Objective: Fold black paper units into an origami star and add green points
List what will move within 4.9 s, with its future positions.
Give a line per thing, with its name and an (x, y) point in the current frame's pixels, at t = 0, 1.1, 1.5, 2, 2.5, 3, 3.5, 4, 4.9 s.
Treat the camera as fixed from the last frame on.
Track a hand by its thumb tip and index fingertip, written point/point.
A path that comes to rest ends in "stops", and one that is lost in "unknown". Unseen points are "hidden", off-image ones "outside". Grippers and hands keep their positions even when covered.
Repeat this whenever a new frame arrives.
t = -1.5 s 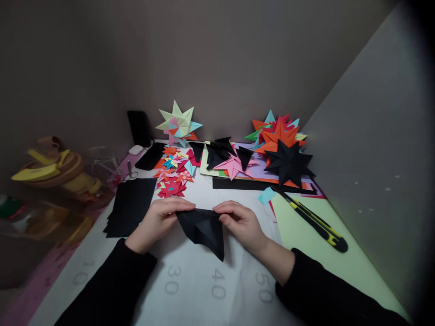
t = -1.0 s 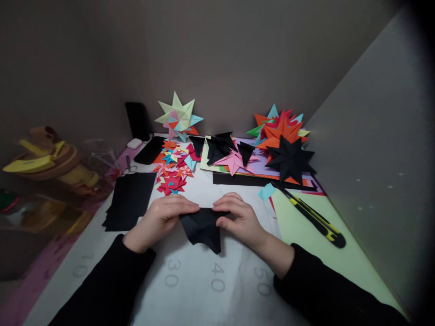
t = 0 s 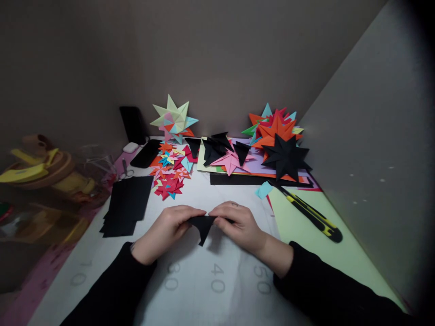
black folded paper unit: (203, 226) (209, 220) (208, 231) (212, 231) (209, 225) (209, 227) (211, 238) (207, 224) (203, 223)
left hand: (185, 219)/(206, 214) (200, 220)/(209, 208) (205, 216)/(212, 216) (209, 224)/(212, 220) (204, 218)/(206, 216) (206, 218)/(204, 220) (209, 221)/(209, 229) (204, 231)/(205, 216) (201, 210)/(198, 215)
right hand: (216, 218)/(208, 216) (221, 210)/(217, 218) (216, 218)/(212, 222) (217, 213)/(217, 219) (215, 218)/(208, 213) (218, 214)/(212, 210) (218, 221)/(216, 218) (218, 214)/(224, 213) (211, 216)/(216, 209)

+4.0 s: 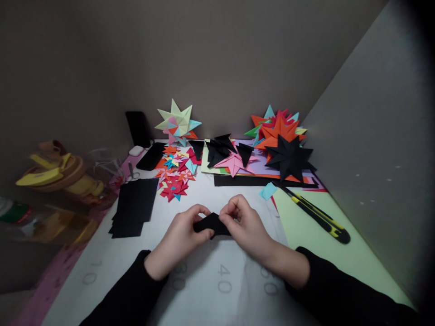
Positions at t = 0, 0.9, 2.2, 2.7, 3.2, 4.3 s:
black folded paper unit: (212, 225) (209, 224) (214, 227) (209, 230) (203, 230) (203, 231)
left hand: (209, 231)/(210, 217) (206, 211)/(204, 216) (214, 215)/(215, 217) (211, 210)/(212, 209) (212, 215)/(208, 208) (212, 219)/(207, 211)
right hand: (224, 215)/(229, 214) (216, 217)/(221, 210) (220, 216)/(218, 214) (219, 217)/(214, 217) (215, 219)/(214, 222) (216, 227)/(219, 228)

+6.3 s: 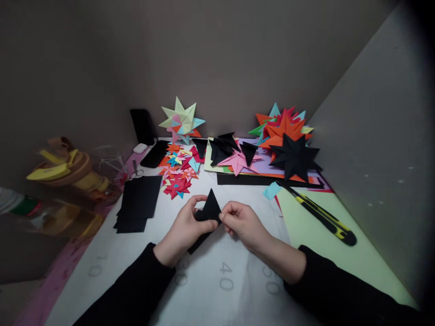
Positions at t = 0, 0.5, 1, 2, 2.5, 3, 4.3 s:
black folded paper unit: (209, 214) (207, 215) (212, 208) (209, 231) (212, 227) (217, 218) (207, 205)
left hand: (219, 224)/(209, 201) (217, 220)/(205, 199) (218, 221)/(205, 198) (218, 225)/(215, 217) (211, 210)/(206, 210) (202, 204)/(202, 201) (202, 209)/(203, 213)
right hand: (219, 215)/(225, 219) (218, 219)/(224, 224) (221, 211)/(226, 217) (219, 217)/(222, 223) (216, 220)/(224, 224) (223, 210)/(224, 216) (232, 201)/(231, 195)

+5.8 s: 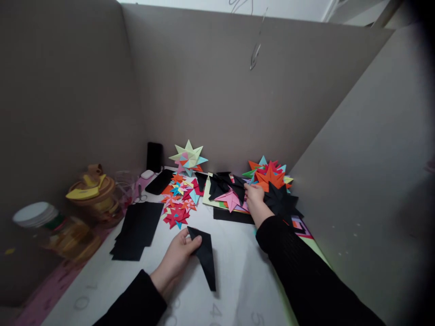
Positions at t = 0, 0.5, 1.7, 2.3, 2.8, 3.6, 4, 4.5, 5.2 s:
black folded paper unit: (205, 253) (206, 248) (202, 243) (204, 249) (203, 252) (206, 253) (205, 255) (207, 253) (203, 245)
black folded paper unit: (239, 189) (213, 238) (221, 228) (215, 234) (214, 236) (216, 233) (219, 238) (219, 236) (212, 231)
left hand: (204, 237)/(203, 231) (202, 242)/(203, 240) (200, 233)/(196, 233) (204, 241)/(201, 242) (205, 240)/(201, 245) (211, 244)/(210, 249) (211, 248)/(210, 251) (207, 238)/(204, 234) (200, 238)/(193, 222)
right hand: (246, 177)/(247, 177) (220, 240)/(220, 228) (227, 231)/(231, 239) (216, 244)/(219, 257) (214, 246)/(216, 258) (212, 247)/(216, 255) (213, 248)/(216, 252) (214, 246)/(217, 250) (212, 251)/(217, 252)

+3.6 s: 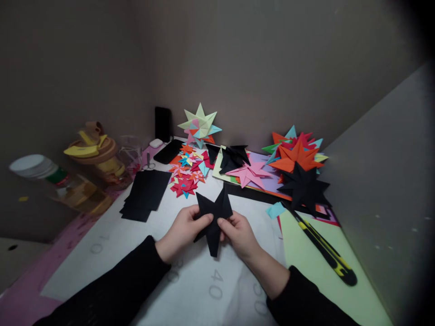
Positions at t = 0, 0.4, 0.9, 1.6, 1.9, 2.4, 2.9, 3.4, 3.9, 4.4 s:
black folded paper unit: (210, 224) (209, 225) (211, 223) (208, 215) (211, 218) (212, 214) (211, 215) (209, 219) (208, 221) (210, 226)
left hand: (216, 216)/(215, 220) (215, 219)/(214, 222) (211, 209)/(209, 205) (205, 208)/(198, 192) (203, 209)/(203, 208) (203, 207)/(204, 207) (198, 209)/(197, 213) (197, 204)/(196, 207) (198, 202)/(195, 206) (200, 203)/(197, 209)
right hand: (217, 219)/(220, 226) (218, 219)/(221, 224) (220, 217)/(223, 222) (217, 222)/(222, 224) (219, 219)/(222, 221) (221, 216)/(221, 215) (219, 217)/(219, 214) (218, 221)/(217, 214) (216, 219)/(222, 228) (222, 215)/(223, 209)

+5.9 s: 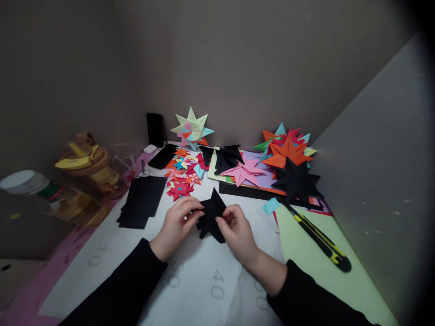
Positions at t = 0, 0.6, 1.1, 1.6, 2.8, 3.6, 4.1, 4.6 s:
black folded paper unit: (209, 221) (211, 218) (211, 224) (211, 221) (206, 219) (212, 214) (215, 212) (214, 210)
black folded paper unit: (217, 205) (218, 206) (213, 204) (218, 203) (220, 205) (227, 201) (229, 199) (228, 197)
left hand: (201, 211)/(204, 209) (207, 217)/(210, 210) (204, 211)/(198, 224) (206, 209)/(203, 211) (214, 221)/(211, 216) (212, 218)/(207, 224) (205, 153)/(206, 153) (208, 146)/(206, 139)
right hand: (219, 218)/(224, 218) (227, 220)/(228, 224) (223, 219)/(226, 213) (222, 211)/(223, 204) (215, 216)/(217, 222) (221, 208)/(222, 211) (225, 203)/(225, 206) (223, 203)/(224, 205)

